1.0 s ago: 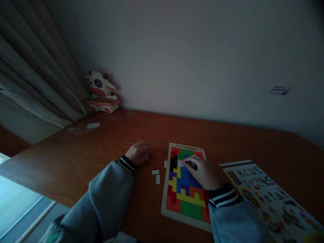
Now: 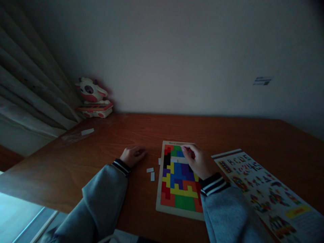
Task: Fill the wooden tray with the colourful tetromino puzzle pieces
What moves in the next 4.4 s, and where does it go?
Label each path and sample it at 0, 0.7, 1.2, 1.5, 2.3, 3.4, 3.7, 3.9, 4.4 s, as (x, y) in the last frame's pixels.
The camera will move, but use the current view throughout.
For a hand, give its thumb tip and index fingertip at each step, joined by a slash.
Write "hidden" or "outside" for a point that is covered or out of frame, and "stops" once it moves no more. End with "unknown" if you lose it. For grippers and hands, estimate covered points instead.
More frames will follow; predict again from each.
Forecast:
small white rectangular piece: (154, 155) (174, 153) (178, 160) (181, 161) (181, 161) (181, 161) (181, 161) hidden hidden
small white rectangular piece: (150, 170) (150, 170) (150, 170) (150, 170) (153, 166) (153, 162) (159, 150) (175, 155) (183, 154)
small white rectangular piece: (152, 176) (152, 176) (152, 176) (152, 176) (152, 176) (150, 165) hidden hidden hidden
left hand: (146, 151)/(146, 149) (171, 156)/(172, 154) (167, 158)/(170, 158) (154, 156)/(156, 155) (154, 168)/(155, 165) (153, 166)/(154, 161) (161, 152)/(159, 146) (174, 157)/(172, 153) (167, 153)/(166, 150)
right hand: (184, 148)/(182, 149) (179, 155)/(177, 155) (181, 160)/(180, 160) (183, 154)/(181, 162) (187, 149)/(184, 155) (186, 150)/(184, 154) (183, 151)/(181, 151) (176, 157)/(175, 153) (184, 151)/(183, 150)

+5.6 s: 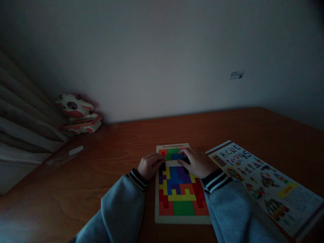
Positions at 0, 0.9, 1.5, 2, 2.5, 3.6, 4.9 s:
small white rectangular piece: (156, 169) (156, 169) (156, 169) (156, 169) (156, 169) hidden (163, 166)
left hand: (164, 161)/(166, 160) (167, 164)/(169, 160) (169, 169)/(173, 163) (169, 169)/(173, 161) (155, 162)/(157, 153) (153, 156)/(156, 153) (161, 166)/(166, 163)
right hand: (180, 160)/(180, 155) (176, 159)/(176, 160) (177, 159)/(175, 158) (179, 157)/(175, 155) (193, 150)/(187, 143) (185, 156)/(180, 152) (180, 157)/(180, 153)

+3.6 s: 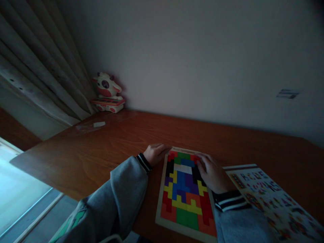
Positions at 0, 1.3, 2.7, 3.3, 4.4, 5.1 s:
left hand: (169, 151)/(172, 149) (174, 163)/(179, 162) (178, 175)/(181, 167) (177, 167)/(178, 165) (176, 166)/(178, 160) (167, 219)/(168, 189)
right hand: (199, 161)/(195, 156) (195, 161)/(194, 157) (192, 164)/(193, 157) (190, 164)/(194, 156) (197, 168)/(196, 162) (211, 214)/(214, 200)

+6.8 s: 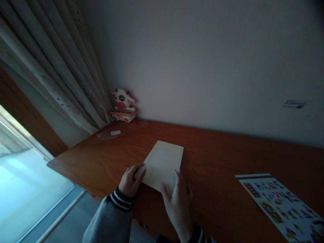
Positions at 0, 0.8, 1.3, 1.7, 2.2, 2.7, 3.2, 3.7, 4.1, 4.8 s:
wooden puzzle tray: (163, 166) (219, 187) (202, 187) (191, 176) (200, 175) (197, 173) (200, 177) stops
black puzzle piece: hidden (154, 153) (154, 153) (154, 153) (154, 153) (154, 153) (154, 153) (154, 153) (162, 150) (153, 152)
left hand: (144, 171)/(144, 166) (167, 186)/(169, 176) (153, 179)/(152, 165) (157, 186)/(155, 167) (160, 182)/(158, 163) (176, 158)/(170, 151) (175, 163)/(176, 160) (171, 162)/(177, 157) (162, 152)/(163, 148) (151, 151)/(152, 150)
right hand: (163, 183)/(175, 171) (204, 200)/(194, 178) (165, 206)/(175, 185) (159, 193)/(167, 176) (173, 194)/(175, 177) (193, 171)/(193, 160) (197, 172)/(196, 166) stops

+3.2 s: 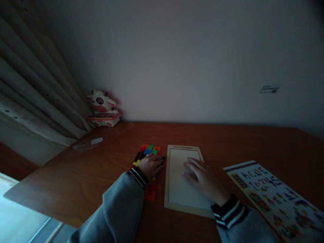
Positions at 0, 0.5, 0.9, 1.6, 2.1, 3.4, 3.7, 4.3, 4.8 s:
black puzzle piece: (140, 156) (140, 156) (149, 153) (139, 157) (140, 155) (140, 156) (139, 156) (138, 154) (140, 155)
left hand: (163, 166)/(164, 162) (159, 165)/(165, 159) (148, 156)/(150, 151) (137, 157)/(139, 155) (141, 157)/(140, 154) (140, 158)/(140, 156) (140, 157)/(140, 155) stops

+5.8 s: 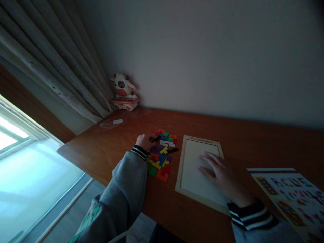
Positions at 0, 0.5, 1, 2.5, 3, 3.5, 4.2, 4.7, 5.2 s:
black puzzle piece: (155, 139) (156, 139) (159, 139) (176, 141) (196, 159) (198, 161) (194, 160) (195, 161) (195, 163)
left hand: (155, 143)/(156, 139) (157, 143)/(157, 140) (157, 144)/(156, 141) (176, 144)/(177, 142) (194, 161)/(197, 158) (196, 163)/(199, 161) (194, 164)/(195, 160) stops
right hand: (201, 167)/(200, 158) (200, 167)/(200, 158) (200, 167)/(200, 158) (201, 165)/(200, 155) (200, 164)/(196, 158) (199, 164)/(196, 160) (200, 164)/(198, 161) (198, 166)/(196, 163) (198, 167)/(197, 165)

